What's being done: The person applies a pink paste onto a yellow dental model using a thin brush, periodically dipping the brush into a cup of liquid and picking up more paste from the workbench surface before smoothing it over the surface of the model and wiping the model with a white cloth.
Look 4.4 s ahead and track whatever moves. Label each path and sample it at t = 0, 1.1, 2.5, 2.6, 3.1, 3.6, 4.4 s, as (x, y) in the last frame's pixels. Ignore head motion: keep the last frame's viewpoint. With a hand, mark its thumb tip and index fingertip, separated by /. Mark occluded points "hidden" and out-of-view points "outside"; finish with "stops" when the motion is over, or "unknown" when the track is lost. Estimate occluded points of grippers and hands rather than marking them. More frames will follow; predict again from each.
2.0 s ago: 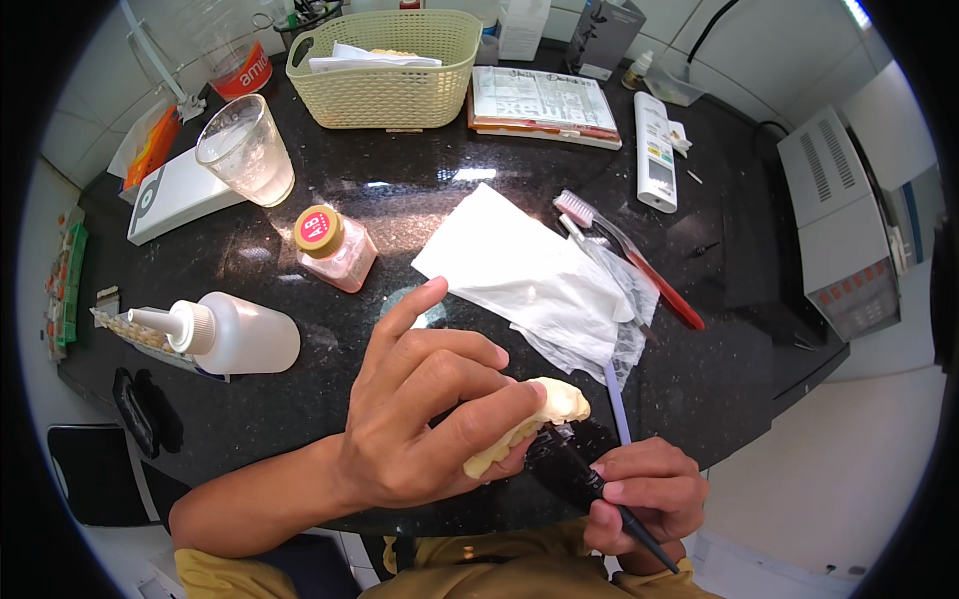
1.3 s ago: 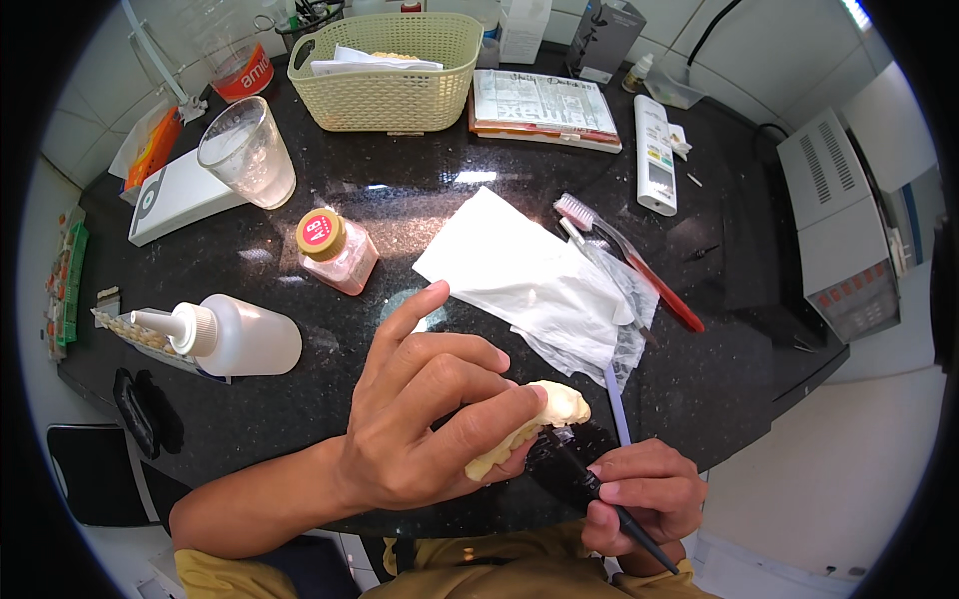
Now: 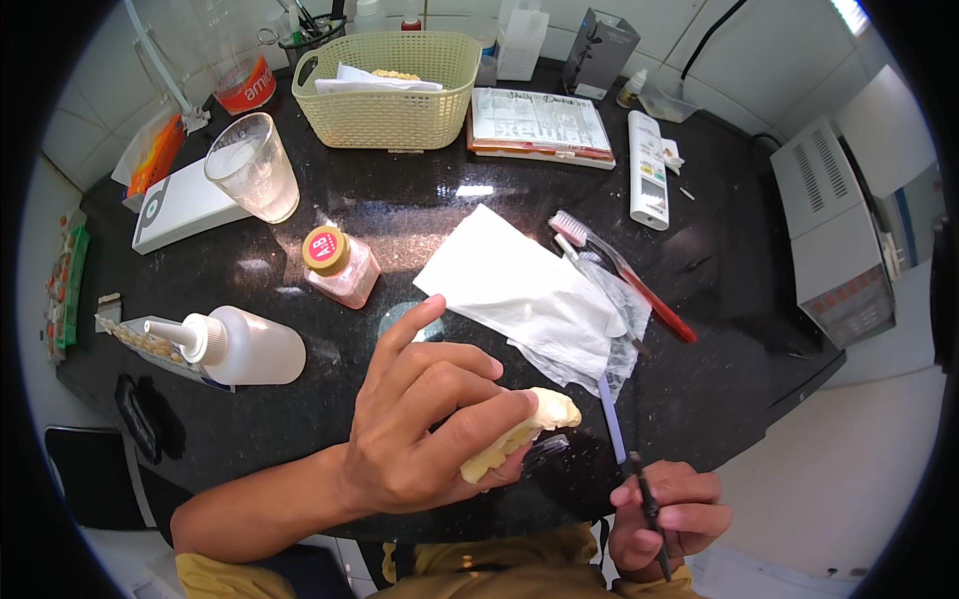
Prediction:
yellow dental model: (524, 427) (462, 358) (464, 358) (463, 361) (463, 357) (462, 358) (478, 374)
thin dark brush: (649, 506) (683, 271) (610, 373) (610, 371) (594, 356) (602, 358) (711, 323)
white tissue cloth: (520, 289) (586, 261) (544, 375) (544, 373) (533, 360) (540, 361) (630, 306)
left hand: (524, 436)/(523, 397) (469, 373)/(451, 316) (476, 376)/(470, 311) (478, 376)/(472, 310) (478, 378)/(465, 310) (480, 378)/(466, 314) (485, 383)/(474, 336)
right hand: (623, 554)/(665, 507) (620, 221)/(610, 232) (525, 422)/(510, 342) (521, 422)/(509, 344) (510, 385)/(502, 341) (509, 385)/(507, 341) (660, 267)/(647, 236)

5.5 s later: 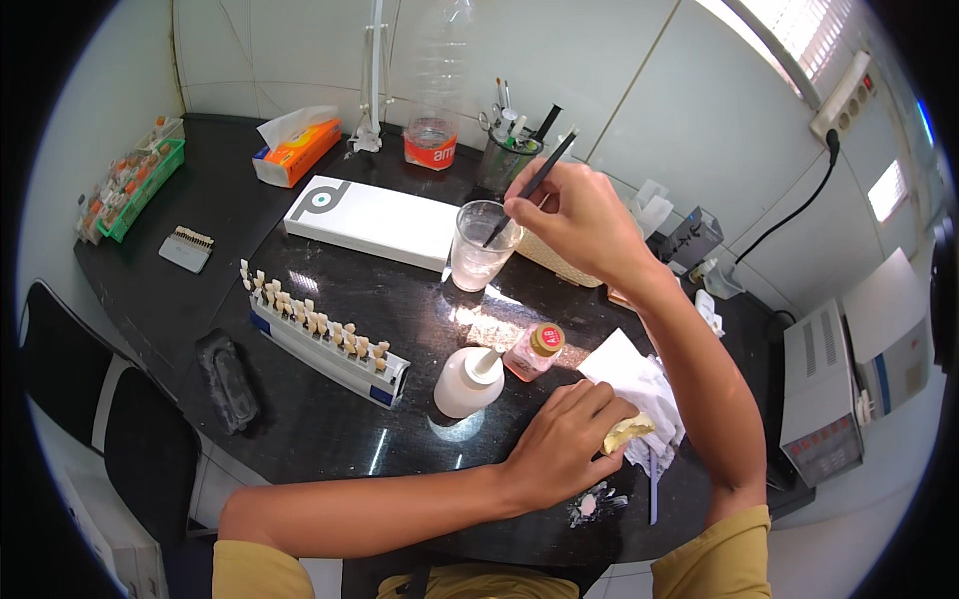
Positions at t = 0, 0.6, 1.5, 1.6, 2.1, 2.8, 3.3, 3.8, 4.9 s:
yellow dental model: (626, 433) (615, 413) (601, 406) (599, 406) (606, 412) (612, 416) (614, 416) (615, 415) (625, 440)
thin dark brush: (530, 187) (789, 389) (707, 477) (711, 489) (651, 558) (643, 556) (642, 556) (653, 549) (677, 493)
left hand: (621, 446)/(632, 412) (616, 429)/(622, 399) (605, 424)/(608, 394) (606, 423)/(609, 393) (605, 429)/(612, 397) (605, 433)/(614, 402) (606, 433)/(614, 401) (604, 431)/(615, 400) (618, 453)/(645, 415)
right hand: (515, 204)/(524, 201) (782, 365)/(784, 371) (699, 465)/(704, 459) (707, 472)/(709, 468) (615, 547)/(626, 537) (605, 547)/(619, 538) (607, 546)/(622, 536) (627, 545)/(641, 534) (638, 482)/(660, 470)

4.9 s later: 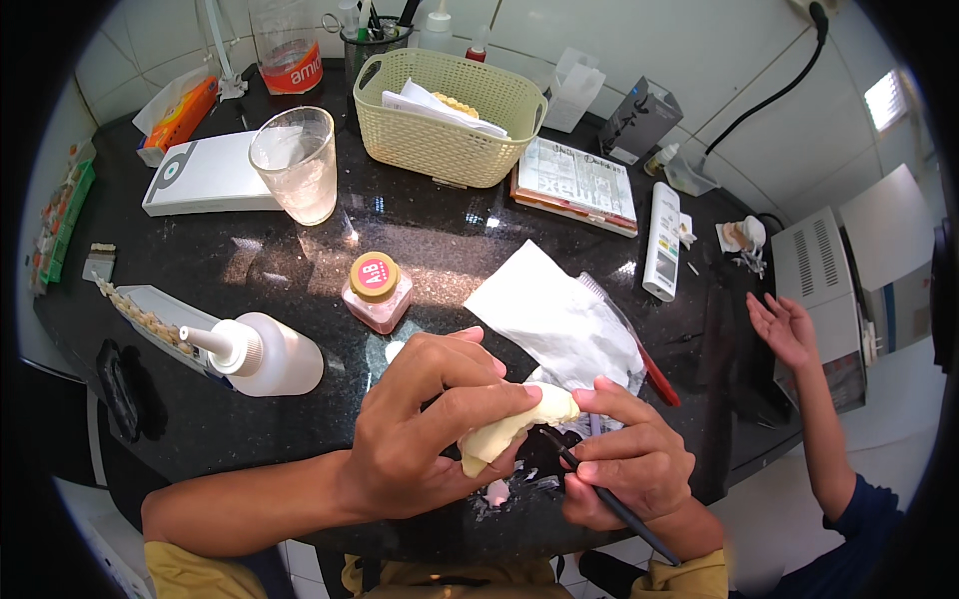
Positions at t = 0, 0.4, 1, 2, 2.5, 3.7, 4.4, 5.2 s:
left hand: (518, 436)/(539, 390) (516, 434)/(531, 400) (520, 438)/(531, 406) (524, 440)/(530, 406) (523, 441)/(535, 409) (525, 441)/(538, 419) unknown

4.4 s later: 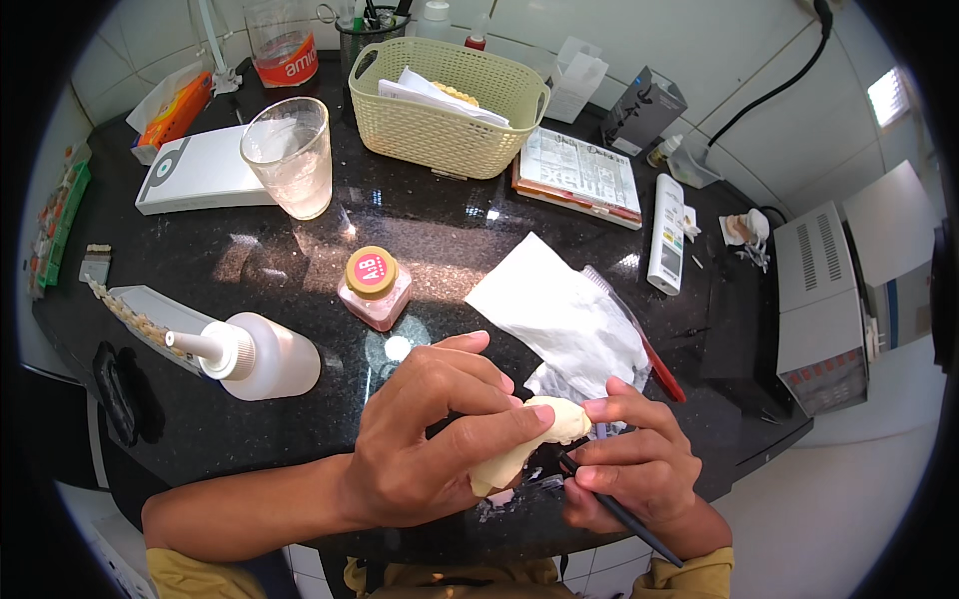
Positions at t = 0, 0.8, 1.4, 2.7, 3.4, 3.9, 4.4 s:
yellow dental model: (529, 439) (528, 439) (527, 440) (519, 433) (490, 386) (502, 389) (498, 395)
thin dark brush: (616, 506) (616, 507) (616, 506) (632, 504) (547, 364) (687, 390) (614, 443)
white tissue cloth: (554, 310) (554, 310) (554, 310) (554, 310) (547, 307) (625, 332) (568, 398)
right hand: (553, 480)/(577, 472) (555, 481)/(580, 473) (553, 483)/(579, 472) (579, 489)/(614, 476) (523, 331)/(536, 299) (632, 319)/(638, 324) (537, 422)/(549, 384)

